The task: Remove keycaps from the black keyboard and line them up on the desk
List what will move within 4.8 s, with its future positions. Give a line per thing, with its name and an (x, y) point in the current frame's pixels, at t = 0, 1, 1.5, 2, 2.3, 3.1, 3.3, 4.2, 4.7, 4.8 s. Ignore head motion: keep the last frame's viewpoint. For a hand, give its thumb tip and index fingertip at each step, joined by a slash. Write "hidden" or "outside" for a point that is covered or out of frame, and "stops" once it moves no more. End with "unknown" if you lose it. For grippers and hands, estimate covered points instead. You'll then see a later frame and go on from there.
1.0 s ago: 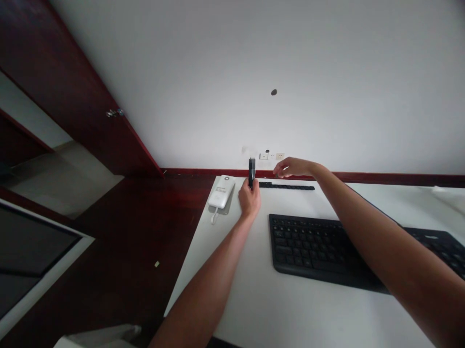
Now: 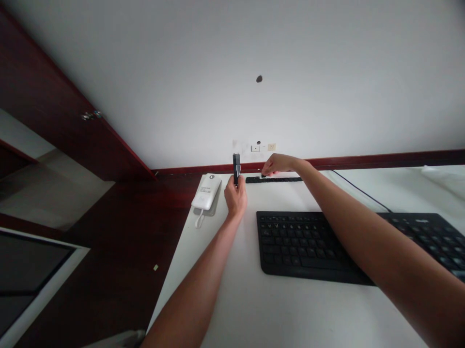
black handheld prying tool: (236, 167) (237, 167) (237, 168) (240, 170) (278, 184) (334, 196) (333, 196) (338, 192) (328, 196) (328, 196)
left hand: (241, 176)/(243, 179) (241, 176)/(244, 179) (242, 176)/(244, 180) (246, 176)/(245, 183) (278, 192)/(275, 189) (303, 208)/(309, 199) (303, 208)/(308, 200) (294, 221)/(294, 219) stops
right hand: (264, 175)/(265, 176) (263, 176)/(263, 178) (264, 159)/(265, 162) (325, 199)/(320, 202) (311, 215)/(300, 205) (328, 198)/(318, 208) (328, 198)/(317, 206) (324, 199)/(317, 198) (315, 207)/(312, 207) (315, 208)/(310, 207)

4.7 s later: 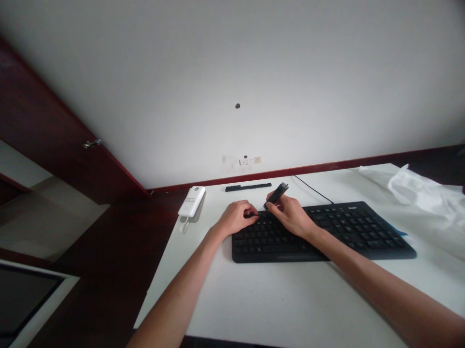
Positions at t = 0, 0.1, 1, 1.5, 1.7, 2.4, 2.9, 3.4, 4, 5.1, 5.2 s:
black handheld prying tool: (277, 194) (277, 195) (273, 194) (271, 190) (270, 189) (285, 186) (281, 191) (280, 192) stops
right hand: (268, 203)/(268, 204) (268, 204)/(267, 204) (263, 207)/(263, 204) (259, 203)/(263, 201) (259, 202)/(263, 200) (271, 195)/(272, 193) (269, 202)/(268, 200) (268, 204)/(269, 202) (267, 207)/(268, 205) stops

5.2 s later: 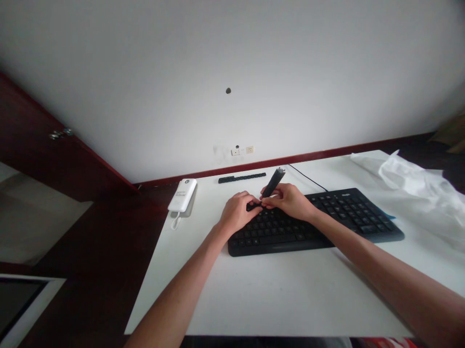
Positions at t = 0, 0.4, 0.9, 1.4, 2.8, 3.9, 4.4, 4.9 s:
black handheld prying tool: (273, 183) (270, 181) (285, 176) (282, 180) (283, 180) (282, 185) (278, 181) (280, 179)
right hand: (262, 201)/(262, 196) (261, 200)/(261, 195) (270, 192)/(271, 187) (267, 198)/(267, 193) (273, 200)/(270, 195) (271, 203)/(269, 198) (267, 200)/(268, 194) (266, 198)/(269, 193)

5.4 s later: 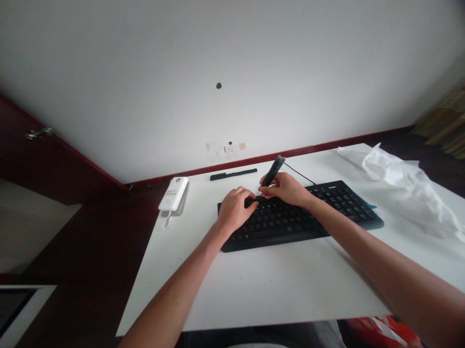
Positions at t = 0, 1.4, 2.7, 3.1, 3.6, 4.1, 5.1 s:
right hand: (259, 190)/(261, 185) (268, 195)/(264, 194) (263, 194)/(264, 187) (263, 198)/(263, 195) (265, 197)/(264, 195) (262, 195)/(263, 189) (260, 193)/(263, 186)

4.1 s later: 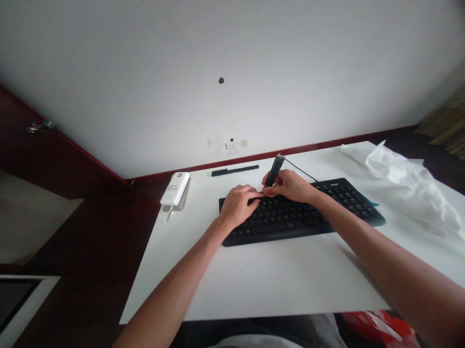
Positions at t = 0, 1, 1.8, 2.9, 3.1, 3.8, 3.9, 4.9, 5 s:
black handheld prying tool: (275, 171) (275, 167) (286, 166) (286, 170) (284, 171) (282, 175) (282, 173) (287, 161) (292, 160)
left hand: (259, 199)/(266, 197) (263, 197)/(264, 194) (266, 198)/(267, 193) (270, 197)/(268, 196) stops
right hand: (264, 191)/(265, 185) (262, 189)/(265, 182) (272, 186)/(272, 180) (274, 192)/(272, 185) (273, 194)/(271, 187) (270, 194)/(270, 190) (271, 193)/(269, 188) (277, 182)/(277, 179) (290, 178)/(286, 175)

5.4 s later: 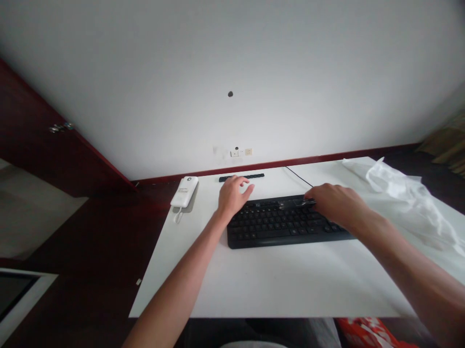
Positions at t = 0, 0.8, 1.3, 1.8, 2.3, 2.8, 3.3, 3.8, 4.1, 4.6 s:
black handheld prying tool: (311, 203) (294, 208) (281, 212) (281, 212) (281, 212) hidden hidden hidden hidden hidden
small black keycap: hidden hidden (247, 191) (245, 170) (243, 173) (240, 174) (236, 176) stops
left hand: (251, 185)/(249, 184) (225, 181)/(226, 187) stops
right hand: (320, 201)/(307, 201) (253, 205)/(247, 202) (250, 191)/(244, 191) (246, 170)/(244, 169) (245, 172)/(242, 171) (242, 172)/(241, 173) (239, 173)/(237, 174) stops

